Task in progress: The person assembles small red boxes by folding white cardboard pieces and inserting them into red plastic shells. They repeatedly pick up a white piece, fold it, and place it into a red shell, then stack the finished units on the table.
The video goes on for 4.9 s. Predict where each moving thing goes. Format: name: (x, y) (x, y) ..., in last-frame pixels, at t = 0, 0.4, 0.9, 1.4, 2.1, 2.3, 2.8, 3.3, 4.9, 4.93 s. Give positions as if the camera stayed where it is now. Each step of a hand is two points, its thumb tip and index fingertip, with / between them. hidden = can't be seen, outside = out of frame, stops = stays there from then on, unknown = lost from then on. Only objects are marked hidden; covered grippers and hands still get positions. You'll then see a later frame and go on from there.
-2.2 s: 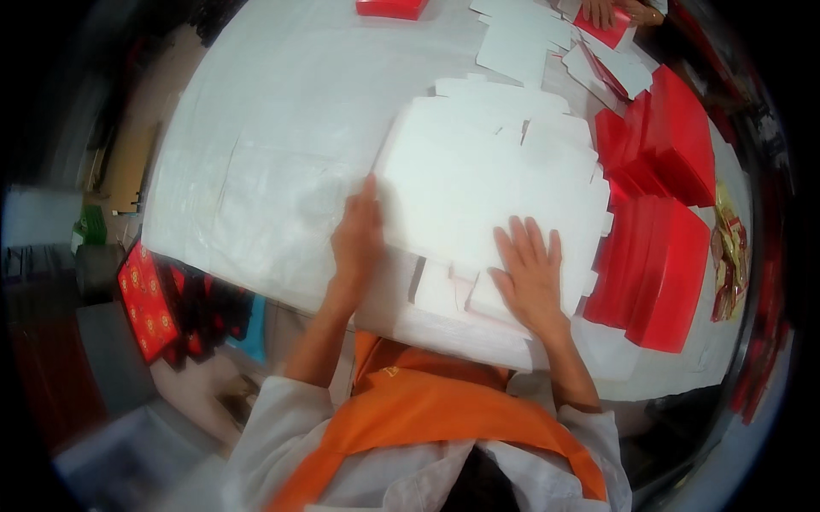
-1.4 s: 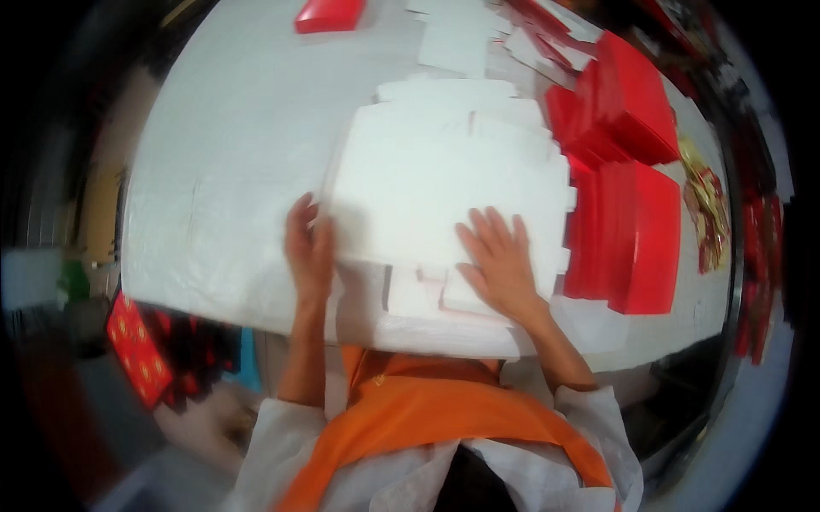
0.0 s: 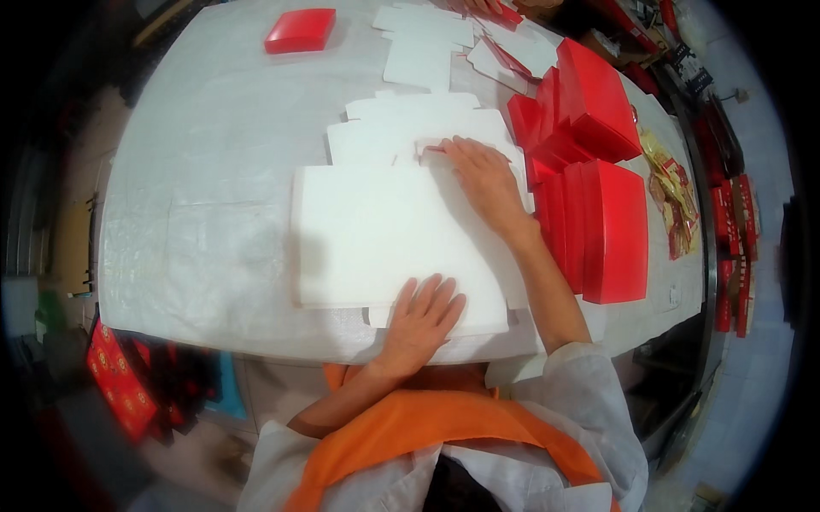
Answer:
red cardboard box with white inside: (404, 237) (403, 237) (400, 234) (400, 230) (403, 231) (398, 223) (391, 231) (376, 239) (434, 328) (434, 328)
stack of flat white box blanks: (404, 241) (403, 241) (400, 240) (400, 237) (404, 237) (399, 229) (394, 239) (382, 247) (432, 224) (432, 224)
left hand: (443, 336)/(459, 299) (443, 338)/(460, 300) (447, 342)/(463, 300) (318, 261)/(285, 228) (303, 224)/(293, 197) (286, 224)/(280, 199) (263, 266)/(257, 247) (224, 283)/(230, 252) (409, 295)/(398, 283) (409, 296)/(399, 283)
right hand: (462, 173)/(451, 144) (460, 163)/(448, 136) (467, 157)/(459, 143) (498, 146)/(498, 138) (492, 149)/(483, 133) (502, 143)/(494, 127) (504, 126)/(513, 97) (495, 224)/(484, 201) (456, 274)/(427, 266) (456, 274)/(427, 266)

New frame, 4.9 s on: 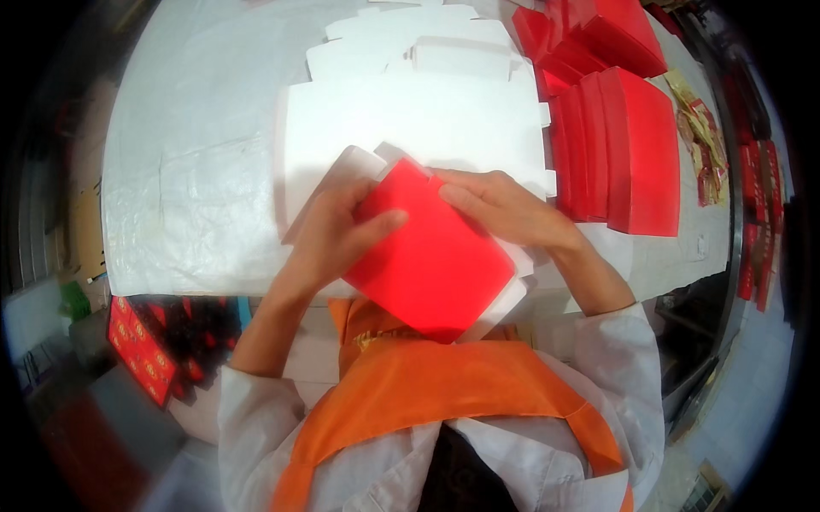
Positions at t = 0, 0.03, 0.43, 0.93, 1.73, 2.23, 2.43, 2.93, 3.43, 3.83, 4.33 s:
red cardboard box with white inside: (429, 253) (429, 254) (430, 256) (433, 262) (425, 253) (376, 129) (377, 64) (358, 94) (347, 92) (340, 93) (340, 104)
left hand: (399, 216)/(388, 204) (399, 216)/(390, 204) (407, 218)/(396, 208) (415, 218)/(404, 212) (398, 200)/(397, 196) (355, 62)/(326, 15) (433, 227)/(417, 182) (406, 164)/(387, 137) (402, 164)/(378, 133) (406, 172)/(384, 144) (398, 175)/(385, 147)
right hand: (450, 187)/(418, 182) (450, 187)/(418, 182) (452, 192)/(421, 186) (451, 213)/(426, 186) (467, 236)/(442, 188) (469, 159)/(466, 124) (453, 138)/(464, 96) (434, 159)/(440, 115) (444, 148)/(440, 106) (437, 164)/(437, 117) (419, 191)/(431, 131)

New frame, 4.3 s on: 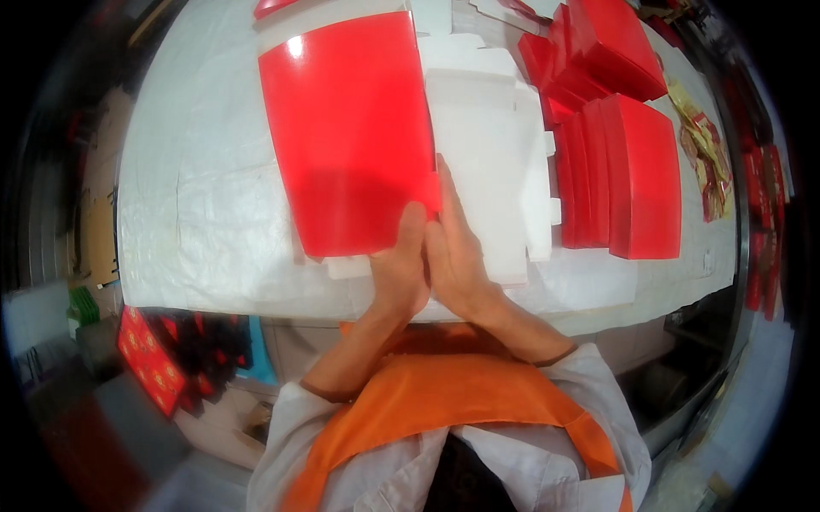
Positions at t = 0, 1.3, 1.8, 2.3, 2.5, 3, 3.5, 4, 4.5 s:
red cardboard box with white inside: (355, 138) (361, 144) (468, 223) (440, 288) (444, 290) (439, 297) (445, 298) stops
left hand: (409, 208)/(397, 179) (411, 206)/(398, 174) (423, 372)/(438, 358) (379, 247)/(371, 208) (369, 210)/(379, 197) (381, 250)/(392, 246) (395, 268)/(375, 254) (402, 258)/(403, 251) (394, 255)/(404, 264)
right hand: (429, 222)/(440, 164) (443, 234)/(437, 180) (533, 187)/(564, 136) (496, 257)/(503, 208) (521, 217)/(507, 205) (508, 254)/(487, 232) (493, 248)/(486, 238) (493, 247)/(484, 233) (497, 245)/(474, 245)

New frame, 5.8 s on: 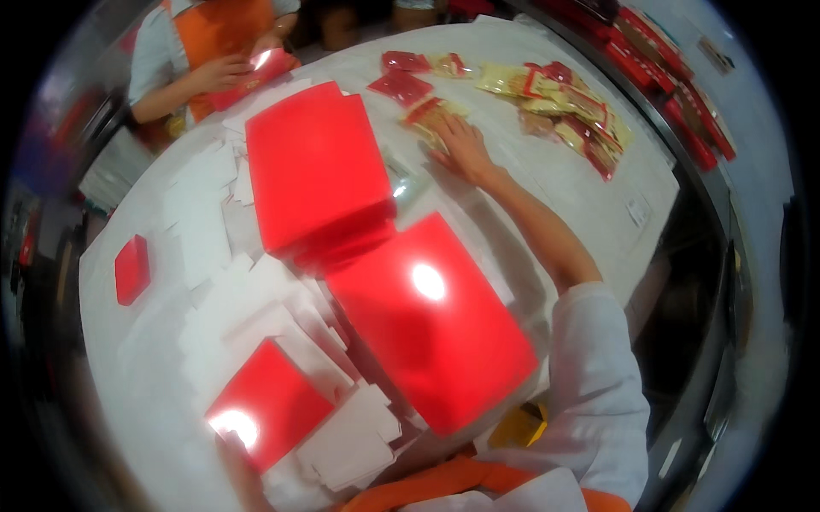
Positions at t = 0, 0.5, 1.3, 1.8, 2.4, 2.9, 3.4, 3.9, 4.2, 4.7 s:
red cardboard box with white inside: (272, 402) (281, 414) (277, 454) (295, 453) (303, 467) (352, 505) (341, 504) (337, 508) (340, 507) (343, 504)
yellow food packet: (433, 120) (473, 141) (318, 365) (314, 352) hidden hidden hidden hidden hidden hidden
left hand: (231, 432)/(229, 419) (237, 443)/(227, 429) (250, 487)/(227, 473) (272, 482)/(251, 473) (306, 495)/(284, 484) (327, 492)/(296, 470) (298, 489)/(291, 486) (299, 490)/(292, 484) (296, 489)/(297, 479) (295, 490)/(296, 473)
right hand: (435, 150)/(433, 126) (469, 149)/(468, 130) (293, 410)/(281, 356) (302, 385)/(299, 357) (315, 437)/(301, 420) (335, 459)/(329, 461) (354, 464)/(350, 458) (343, 463)/(338, 461) (348, 454)/(341, 455) (353, 451)/(345, 449)

